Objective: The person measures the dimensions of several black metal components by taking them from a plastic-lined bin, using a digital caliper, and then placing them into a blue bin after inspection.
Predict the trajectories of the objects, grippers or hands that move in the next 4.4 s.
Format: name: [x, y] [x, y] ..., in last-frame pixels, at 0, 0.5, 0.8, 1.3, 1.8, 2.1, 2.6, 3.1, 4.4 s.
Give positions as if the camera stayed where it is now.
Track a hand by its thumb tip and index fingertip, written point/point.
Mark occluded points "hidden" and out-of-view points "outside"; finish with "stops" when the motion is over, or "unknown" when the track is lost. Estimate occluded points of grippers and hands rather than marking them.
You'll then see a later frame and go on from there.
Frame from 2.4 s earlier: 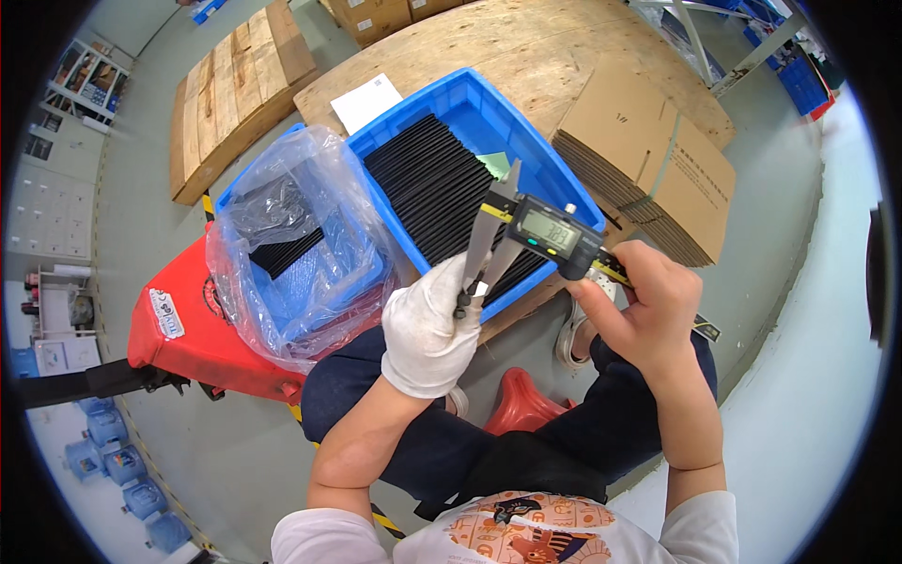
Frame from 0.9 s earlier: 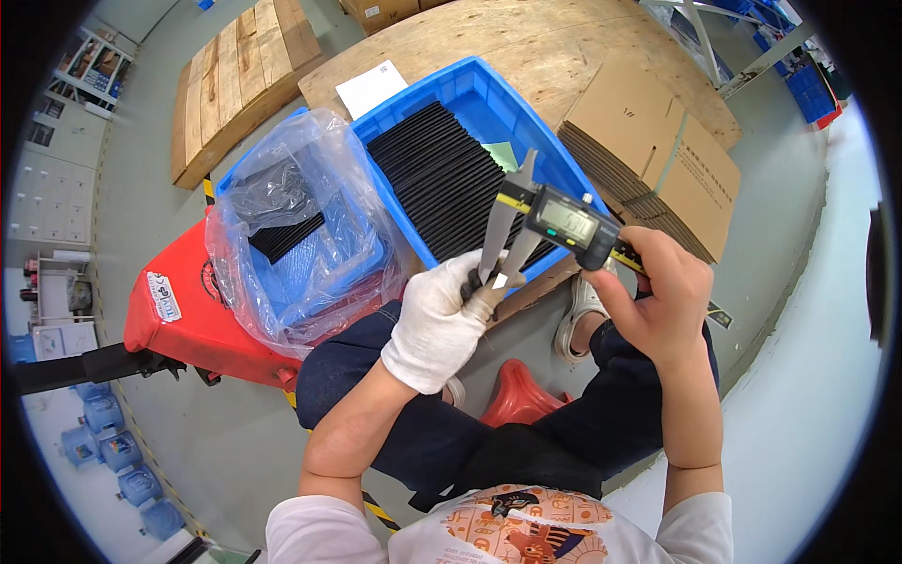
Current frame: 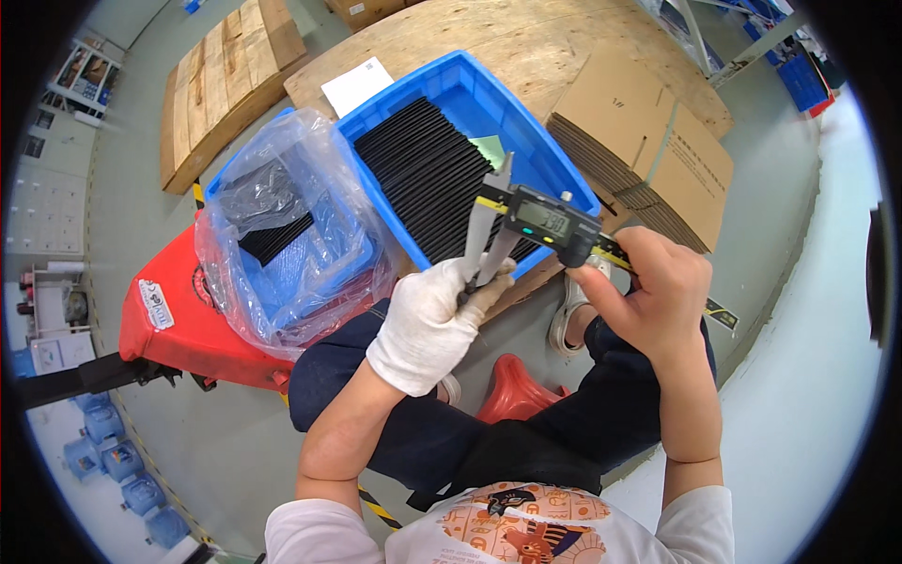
digital caliper: [558, 230] [560, 232] [550, 244] [548, 251] [576, 148] [584, 152] [622, 149] [486, 203] [555, 228]
bundle of black metal rods: [469, 292] [470, 290] [473, 294] [486, 299] [450, 225] [456, 211] [492, 273] [495, 351] [436, 309]
left hand: [492, 291]/[498, 272] [502, 287]/[503, 271] [514, 297]/[516, 282] [516, 314]/[521, 298] [342, 197]/[366, 196] [362, 196]/[373, 194] [290, 254]/[440, 220] [522, 329]/[533, 333] [466, 310]/[458, 283]
right hand: [575, 273]/[620, 258] [585, 278]/[609, 251] [572, 285]/[607, 260] [574, 288]/[616, 271] [554, 191]/[541, 212] [554, 167]/[527, 195] [582, 173]/[569, 193] [482, 281]/[491, 282] [570, 275]/[612, 266]

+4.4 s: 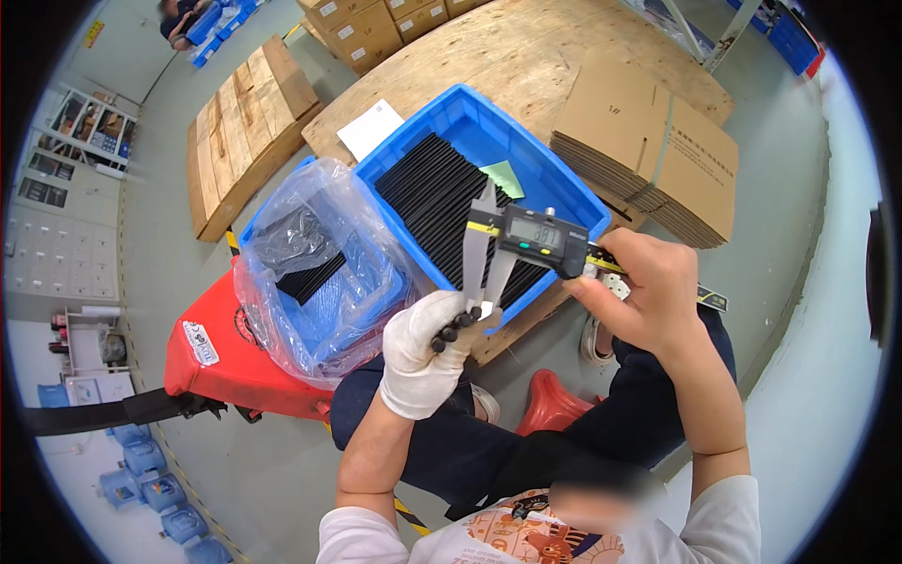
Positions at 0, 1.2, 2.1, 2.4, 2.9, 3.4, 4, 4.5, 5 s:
digital caliper: [552, 244] [558, 256] [558, 267] [555, 270] [551, 255] [542, 263] [612, 156] [639, 159] [636, 160]
bundle of black metal rods: [455, 329] [464, 341] [482, 348] [484, 348] [469, 324] [479, 319] [399, 260] [416, 171] [416, 180]
left hand: [482, 328]/[472, 303] [503, 344]/[508, 315] [514, 352]/[524, 328] [514, 355]/[524, 332] [504, 322]/[505, 288] [503, 322]/[504, 292] [400, 204]/[407, 210] [434, 175]/[429, 173] [444, 187]/[428, 177]
right hand: [571, 285]/[611, 272] [579, 296]/[628, 281] [583, 303]/[626, 282] [583, 304]/[628, 284] [575, 297]/[604, 274] [567, 305]/[617, 295] [626, 203]/[642, 201] [660, 199]/[672, 203] [654, 197]/[665, 200]

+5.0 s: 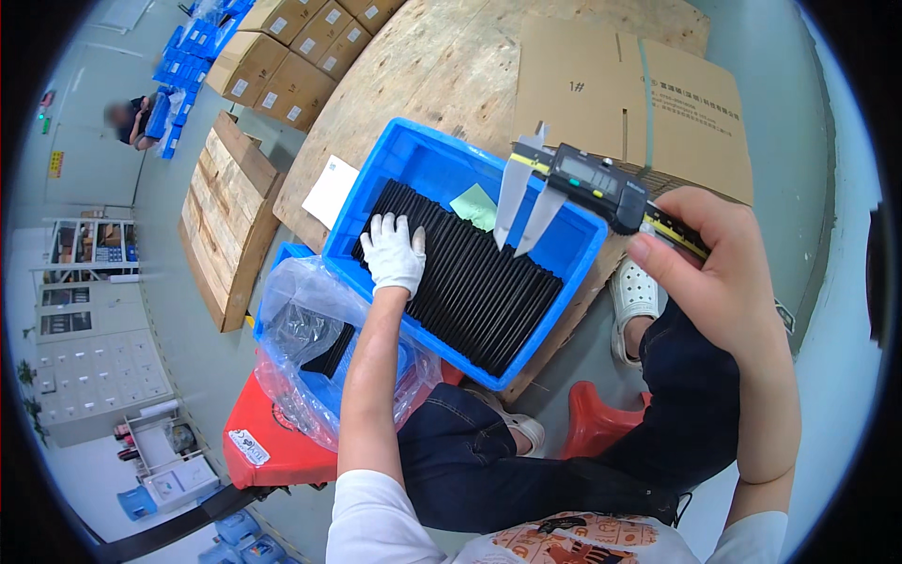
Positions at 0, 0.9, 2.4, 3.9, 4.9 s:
digital caliper: [606, 193] [610, 158] [510, 353] [531, 340] [521, 349]
bundle of black metal rods: hidden [340, 353] [429, 434] [459, 420] [456, 412]
left hand: [420, 231]/[403, 223] [361, 350]/[350, 335] [454, 425]/[456, 403] [471, 411]/[470, 392] [465, 403]/[461, 383]
right hand: [637, 251]/[658, 236] [635, 194]/[645, 189] [555, 401]/[570, 358] [563, 389]/[587, 357] [555, 391]/[584, 362]

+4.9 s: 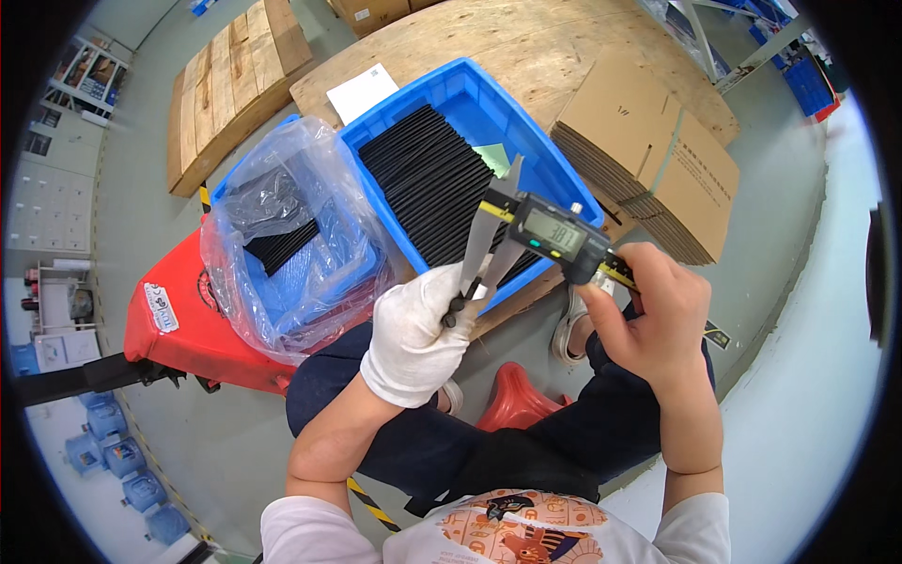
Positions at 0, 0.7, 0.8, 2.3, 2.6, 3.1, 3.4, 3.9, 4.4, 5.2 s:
digital caliper: [567, 243] [564, 258] [565, 259] [544, 260] [584, 187] [599, 160] [646, 149] [512, 192] [553, 221] [542, 245]
bundle of black metal rods: [461, 302] [474, 321] [473, 322] [469, 308] [456, 254] [480, 196] [489, 231] [465, 312] [435, 304] [422, 330]
left hand: [474, 295]/[480, 271] [496, 323]/[512, 296] [499, 323]/[513, 297] [488, 306]/[502, 290] [392, 204]/[405, 200] [381, 169]/[391, 168] [346, 209]/[443, 200] [495, 316]/[505, 304] [454, 307]/[458, 268] [442, 314]/[454, 282]
right hand: [583, 292]/[618, 267] [585, 299]/[623, 281] [585, 299]/[624, 283] [560, 301]/[599, 282] [569, 229]/[578, 231] [558, 175]/[544, 177] [596, 180]/[584, 190] [524, 258]/[517, 240] [569, 274]/[588, 246] [564, 291]/[606, 277]

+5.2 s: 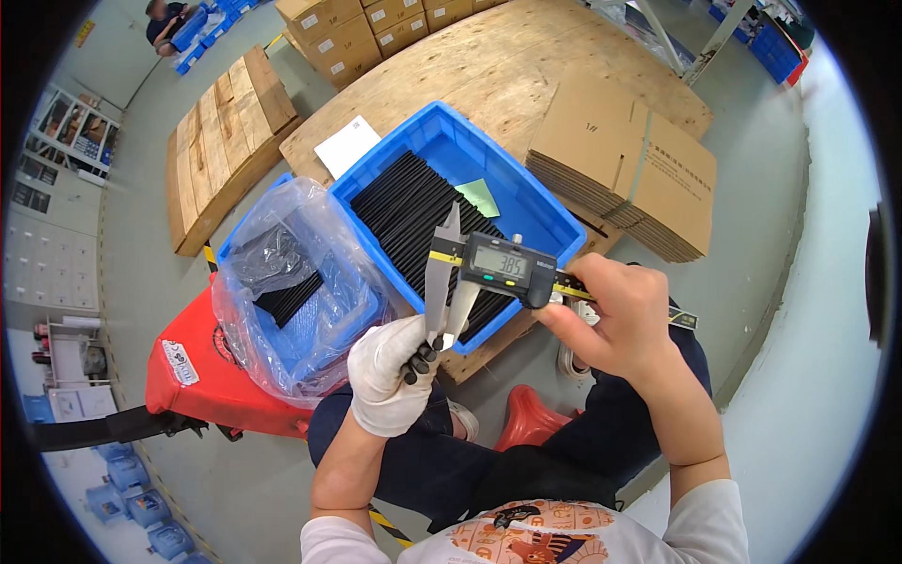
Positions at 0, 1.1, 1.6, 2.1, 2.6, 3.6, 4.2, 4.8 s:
digital caliper: [517, 272] [518, 271] [531, 275] [542, 279] [538, 286] [521, 271] [509, 268] [637, 187]
bundle of black metal rods: [420, 361] [426, 354] [449, 354] [460, 365] [461, 368] [443, 327] [427, 329] [396, 187]
left hand: [437, 345]/[442, 316] [443, 335]/[445, 309] [471, 348]/[476, 318] [492, 374]/[499, 342] [493, 376]/[503, 348] [460, 322]/[461, 303] [455, 319]/[449, 286] [416, 192]/[414, 187]
right hand: [543, 310]/[580, 292] [545, 313]/[583, 296] [552, 314]/[585, 295] [570, 319]/[591, 293] [563, 322]/[606, 299] [539, 313]/[574, 297] [543, 307]/[578, 292] [655, 231]/[669, 227]

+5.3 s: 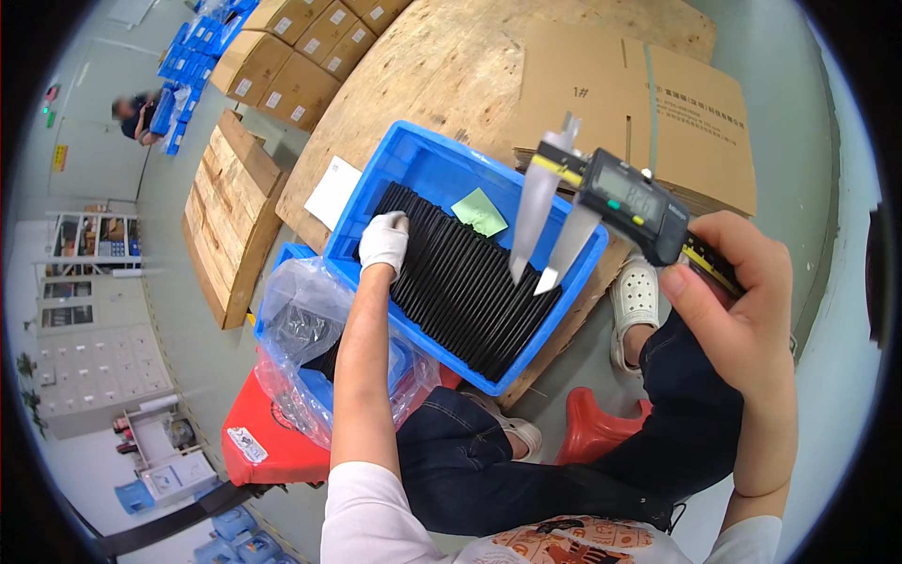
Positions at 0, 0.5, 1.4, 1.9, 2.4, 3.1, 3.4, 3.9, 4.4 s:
digital caliper: [637, 211] [615, 134] [638, 125] [620, 126] [614, 145] [604, 180] [596, 190] [597, 199] [600, 186]
batch of black metal rods: hidden hidden [344, 348] [345, 350] [348, 352] [372, 363] [375, 366] stops
left hand: [405, 219]/[401, 213] [389, 296]/[388, 286] [346, 319]/[305, 307] [361, 335]/[308, 316] [362, 341]/[321, 321] [389, 365]/[359, 340] [396, 365]/[369, 341] [339, 326]/[308, 319] [343, 321]/[326, 320]
right hand: [671, 277]/[688, 255] [668, 177]/[641, 181] [671, 139]/[669, 152] [654, 141]/[649, 143] [645, 156]/[641, 155] [629, 185]/[630, 190] [623, 197]/[626, 201] [624, 202]/[626, 206] [625, 189]/[628, 193]

